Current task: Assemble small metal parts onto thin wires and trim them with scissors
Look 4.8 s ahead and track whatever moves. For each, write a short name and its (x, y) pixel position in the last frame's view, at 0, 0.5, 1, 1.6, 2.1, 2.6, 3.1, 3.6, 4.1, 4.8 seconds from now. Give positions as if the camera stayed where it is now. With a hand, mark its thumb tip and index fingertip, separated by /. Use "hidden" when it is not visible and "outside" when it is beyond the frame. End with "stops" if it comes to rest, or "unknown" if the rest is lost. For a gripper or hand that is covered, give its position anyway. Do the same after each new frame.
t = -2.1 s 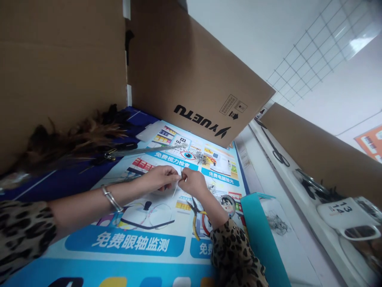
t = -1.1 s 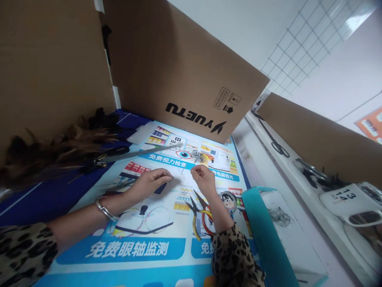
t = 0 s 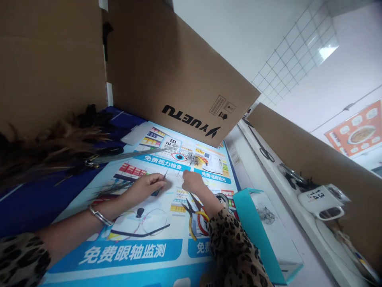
thin metal wire: (167, 174) (164, 175) (162, 177) (164, 183) (168, 181) (166, 183) (162, 183) stops
left hand: (166, 183)/(161, 188) (165, 179)/(164, 182) (165, 182)/(163, 183) (163, 184)/(163, 182) (167, 181)/(166, 186) (168, 187)/(165, 194) (164, 188)/(160, 193) (162, 186)/(162, 188) (163, 188)/(168, 180) (163, 188)/(164, 188)
right hand: (187, 184)/(184, 177) (170, 184)/(164, 183) (165, 185)/(164, 191) (165, 186)/(164, 188) (180, 179)/(176, 179) (165, 184)/(166, 185) (163, 184)/(162, 183) (162, 185)/(162, 183) (161, 186)/(161, 187) (166, 181)/(162, 180)

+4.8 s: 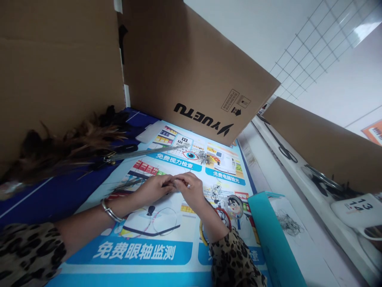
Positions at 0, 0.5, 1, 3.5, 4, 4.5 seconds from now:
bunch of small silver clasps: (205, 157) (205, 157) (205, 157) (217, 161) (213, 160) (210, 159)
right hand: (177, 180)/(173, 178) (173, 183)/(171, 183) (192, 174)/(188, 172) (220, 151)/(214, 151) (216, 153)/(212, 152) (213, 155)/(212, 153)

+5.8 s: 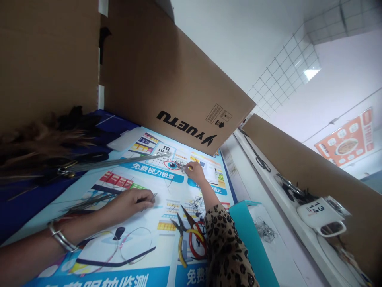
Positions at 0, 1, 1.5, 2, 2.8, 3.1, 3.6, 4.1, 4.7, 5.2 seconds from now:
thin metal wire: (155, 195) (154, 196) (156, 196) (147, 198) (154, 193) (154, 194) (152, 196) (155, 196) stops
small silver clasp: hidden (191, 164) (160, 193) (158, 196) (154, 201) (155, 202) hidden hidden hidden hidden
left hand: (152, 203)/(148, 207) (152, 203)/(146, 207) (153, 204)/(146, 209) (151, 204)/(147, 208) (150, 188)/(152, 193) (151, 190)/(152, 193) (151, 201)/(147, 206) (153, 203)/(146, 207) (154, 202)/(149, 207) (154, 203)/(152, 205)
right hand: (186, 171)/(186, 168) (192, 162)/(193, 167) (163, 194)/(158, 194) (151, 198)/(146, 198) (158, 193)/(155, 195) (158, 193)/(157, 194) (155, 195)/(154, 196) (188, 186)/(186, 187) (200, 179)/(202, 179) (198, 179)/(201, 177)

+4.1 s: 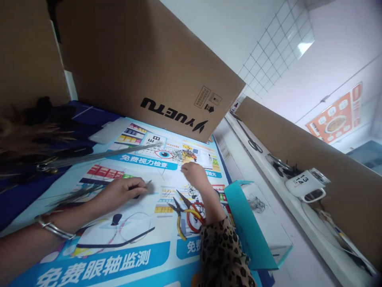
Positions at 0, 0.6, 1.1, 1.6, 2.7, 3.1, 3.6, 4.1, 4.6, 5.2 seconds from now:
thin metal wire: (149, 183) (150, 183) (151, 182) (151, 183) (143, 168) (142, 169) (142, 168) (142, 169) (143, 168) (137, 165)
left hand: (147, 190)/(142, 194) (149, 189)/(144, 193) (148, 189)/(147, 192) (149, 189)/(147, 192) (143, 176)/(142, 178) (143, 176)/(141, 178) (143, 176)/(142, 179) (142, 176)/(142, 179) (142, 176)/(143, 178) (138, 171)/(138, 173)
right hand: (182, 171)/(180, 173) (194, 165)/(196, 164) (192, 165)/(195, 163) (191, 166)/(193, 162) (156, 187)/(159, 190) (185, 189)/(185, 191) (191, 176)/(189, 176) (172, 181)/(171, 182) (185, 173)/(183, 173) (156, 182)/(152, 183)

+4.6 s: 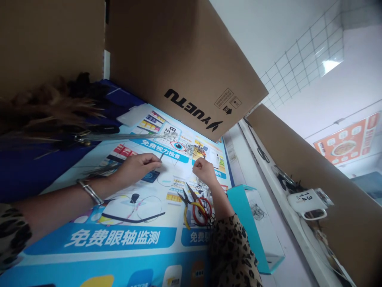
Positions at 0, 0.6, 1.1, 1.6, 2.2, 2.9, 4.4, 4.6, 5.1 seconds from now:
thin metal wire: (162, 156) (158, 152) (164, 164) (165, 168) (165, 172) (162, 175) stops
left hand: (161, 164)/(160, 166) (158, 158)/(157, 160) (163, 166)/(161, 170) (164, 174)/(162, 178) (162, 177)/(160, 181) (158, 182)/(152, 187) stops
right hand: (197, 168)/(195, 168) (171, 172)/(167, 172) (166, 171)/(163, 172) (166, 171)/(164, 168) (170, 171)/(167, 171) (168, 174)/(164, 176) (169, 170)/(163, 171) (165, 173)/(161, 173) (167, 171)/(164, 175)

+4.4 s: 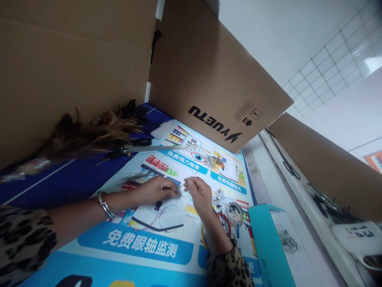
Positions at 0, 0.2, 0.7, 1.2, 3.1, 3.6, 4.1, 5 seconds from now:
thin metal wire: (180, 186) (180, 186) (180, 188) (186, 186) (169, 174) (165, 176) (171, 189) (167, 189)
right hand: (189, 182)/(184, 182) (185, 184)/(182, 184) (187, 183)/(185, 187) (204, 175)/(200, 178) (186, 182)/(186, 181) (184, 183)/(184, 182) (181, 185)/(181, 185) (174, 192)/(168, 194)

